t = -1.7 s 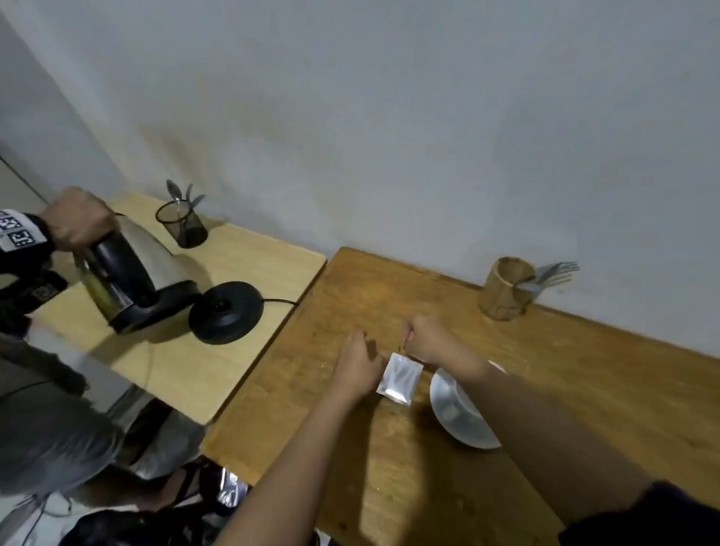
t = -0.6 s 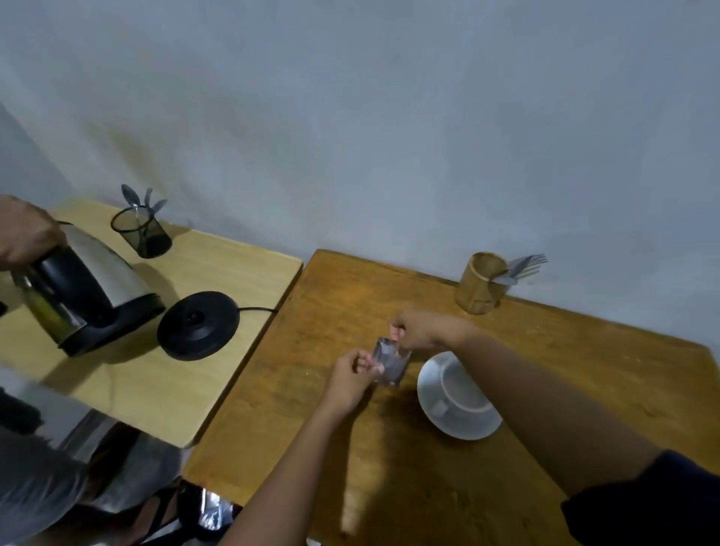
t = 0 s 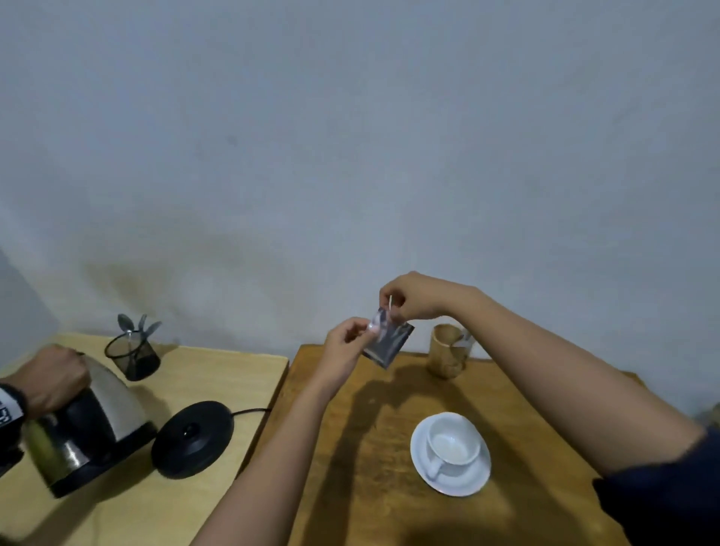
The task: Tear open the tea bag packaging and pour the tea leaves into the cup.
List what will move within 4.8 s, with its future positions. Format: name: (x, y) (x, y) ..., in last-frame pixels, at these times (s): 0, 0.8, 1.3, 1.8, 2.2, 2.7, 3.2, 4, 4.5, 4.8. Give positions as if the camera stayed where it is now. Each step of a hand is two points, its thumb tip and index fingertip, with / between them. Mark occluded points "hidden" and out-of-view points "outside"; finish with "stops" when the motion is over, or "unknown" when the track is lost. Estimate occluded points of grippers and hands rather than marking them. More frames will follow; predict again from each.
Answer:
silver foil tea sachet: (387, 340) (391, 347) (385, 359) (372, 362) (367, 369) (364, 366) (352, 368) (277, 370) (279, 417) (293, 416)
narrow silver foil strip: hidden hidden hidden hidden hidden hidden hidden (326, 399) (342, 503) (347, 511)
left hand: (376, 328)/(379, 331) (378, 319)/(386, 324) (377, 331)/(385, 338) (365, 338)/(371, 343) (360, 340)/(368, 343) (359, 337)/(366, 342) (349, 344)/(352, 345) (266, 354)/(268, 354) (269, 397)/(273, 394) (286, 396)/(291, 396)
right hand: (392, 316)/(384, 315) (391, 315)/(389, 315) (392, 327)/(388, 335) (381, 335)/(372, 343) (376, 338)/(370, 346) (375, 336)/(367, 341) (356, 344)/(350, 346) (335, 370)/(332, 376) (360, 479)/(351, 483) (360, 479)/(357, 488)

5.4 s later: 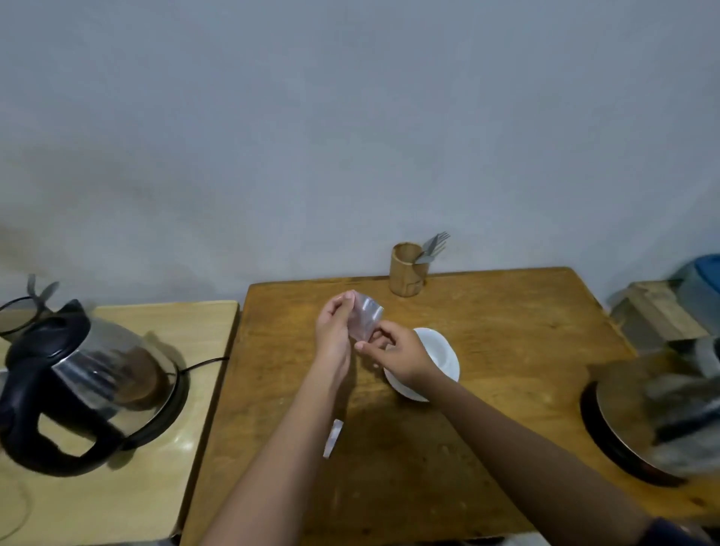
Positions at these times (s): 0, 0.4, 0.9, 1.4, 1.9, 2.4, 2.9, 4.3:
silver foil tea sachet: (364, 317) (433, 309) (445, 337) (434, 340) (429, 336) (429, 336) (424, 336) (326, 408)
left hand: (352, 296)/(358, 297) (415, 305)/(414, 300) (430, 334)/(434, 320) (414, 339)/(415, 349) (412, 346)/(408, 350) (422, 336)/(424, 334) (415, 335)/(417, 331) (319, 411)/(313, 404)
right hand: (357, 345)/(363, 343) (444, 315)/(444, 312) (458, 330)/(453, 328) (444, 327)/(438, 332) (441, 337)/(438, 334) (444, 327)/(442, 334) (438, 331)/(433, 337) (345, 396)/(340, 390)

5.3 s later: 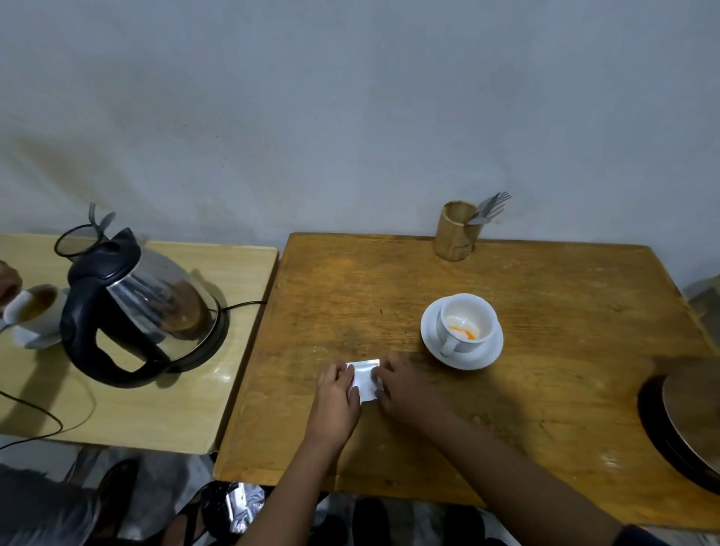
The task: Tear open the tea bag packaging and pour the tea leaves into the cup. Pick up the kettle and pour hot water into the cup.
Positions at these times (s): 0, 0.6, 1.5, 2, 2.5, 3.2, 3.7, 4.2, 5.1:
steel electric kettle with black handle: (693, 417) (693, 417) (693, 417) outside outside (611, 330) (594, 316) (585, 319) (586, 318)
left hand: (354, 383)/(354, 361) (373, 382)/(364, 365) (455, 342)/(451, 346) (443, 335)/(443, 333) (449, 339)/(449, 332) (444, 328)/(449, 330) (443, 327)/(443, 322) stops
right hand: (375, 384)/(372, 371) (428, 387)/(419, 365) outside outside outside outside (648, 225)/(676, 257) (626, 234)/(647, 268) (624, 233)/(637, 266)

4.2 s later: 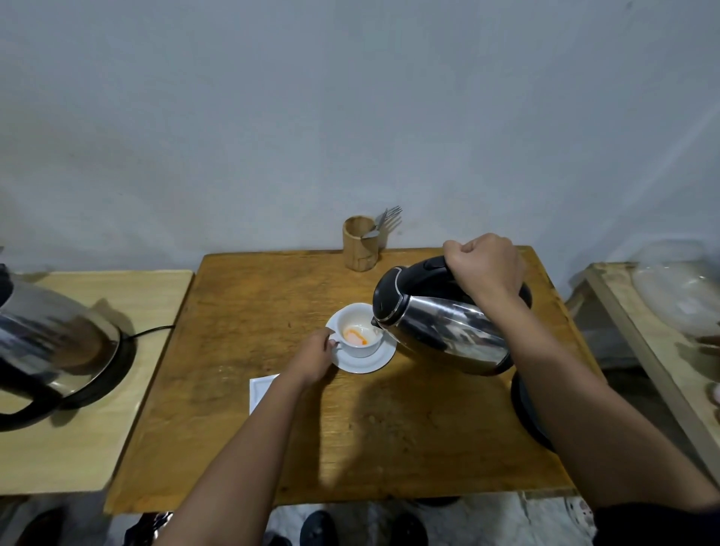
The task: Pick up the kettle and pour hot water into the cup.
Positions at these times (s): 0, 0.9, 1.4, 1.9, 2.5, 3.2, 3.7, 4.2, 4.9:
right hand: (456, 245)/(468, 272) (456, 243)/(464, 271) (448, 240)/(456, 267) (444, 239)/(450, 265) (442, 238)/(450, 266) (443, 236)/(453, 266) (442, 236)/(452, 266) (441, 234)/(452, 263) (471, 240)/(481, 267)

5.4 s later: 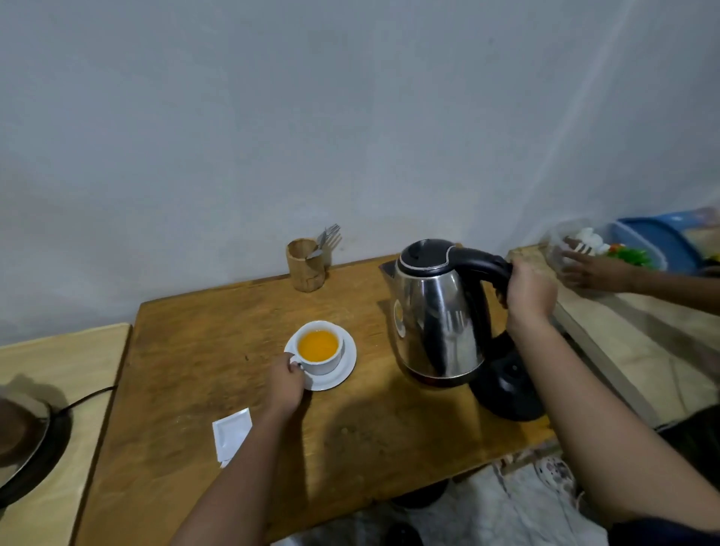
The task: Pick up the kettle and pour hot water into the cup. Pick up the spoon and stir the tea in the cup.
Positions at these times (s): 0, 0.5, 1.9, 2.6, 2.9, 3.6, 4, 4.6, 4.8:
steel electric kettle with black handle: (436, 313) (525, 326) (536, 355) (504, 326) stops
metal spoon: (314, 254) (314, 254) (314, 254) (314, 254) (313, 254) (303, 245) (292, 208) (326, 336) (326, 338)
right hand: (509, 257)/(501, 274) (623, 324)/(608, 334) (652, 372)/(628, 359) (356, 286)/(347, 280) (329, 264)/(318, 253) (316, 242)/(305, 240) (294, 192)/(292, 194) (334, 337)/(338, 334) (338, 332)/(336, 328)

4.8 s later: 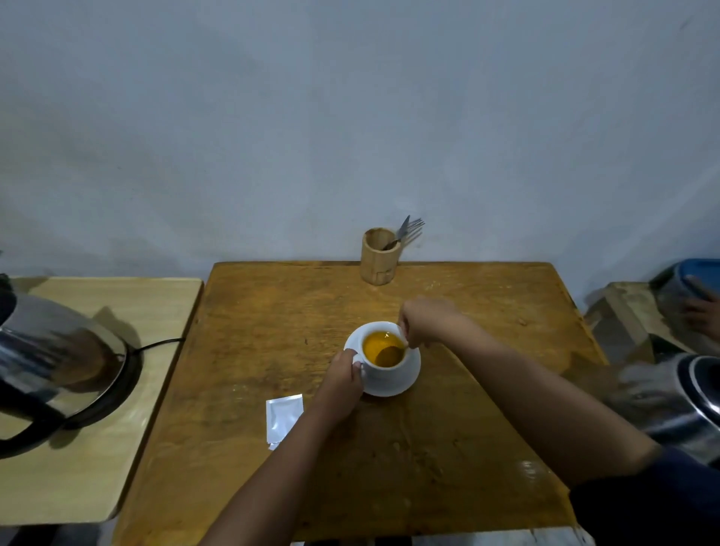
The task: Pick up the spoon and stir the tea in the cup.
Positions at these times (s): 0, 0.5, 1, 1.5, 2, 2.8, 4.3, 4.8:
metal spoon: (397, 346) (385, 326) (393, 336) (393, 335) (392, 345) (394, 339) (389, 334) (382, 344)
right hand: (410, 340)/(407, 336) (388, 315)/(384, 312) (387, 320)/(384, 325) (400, 313)/(398, 325) (387, 328)/(383, 329) (392, 321)/(387, 323) (386, 321)/(386, 326) (377, 324)/(375, 325)

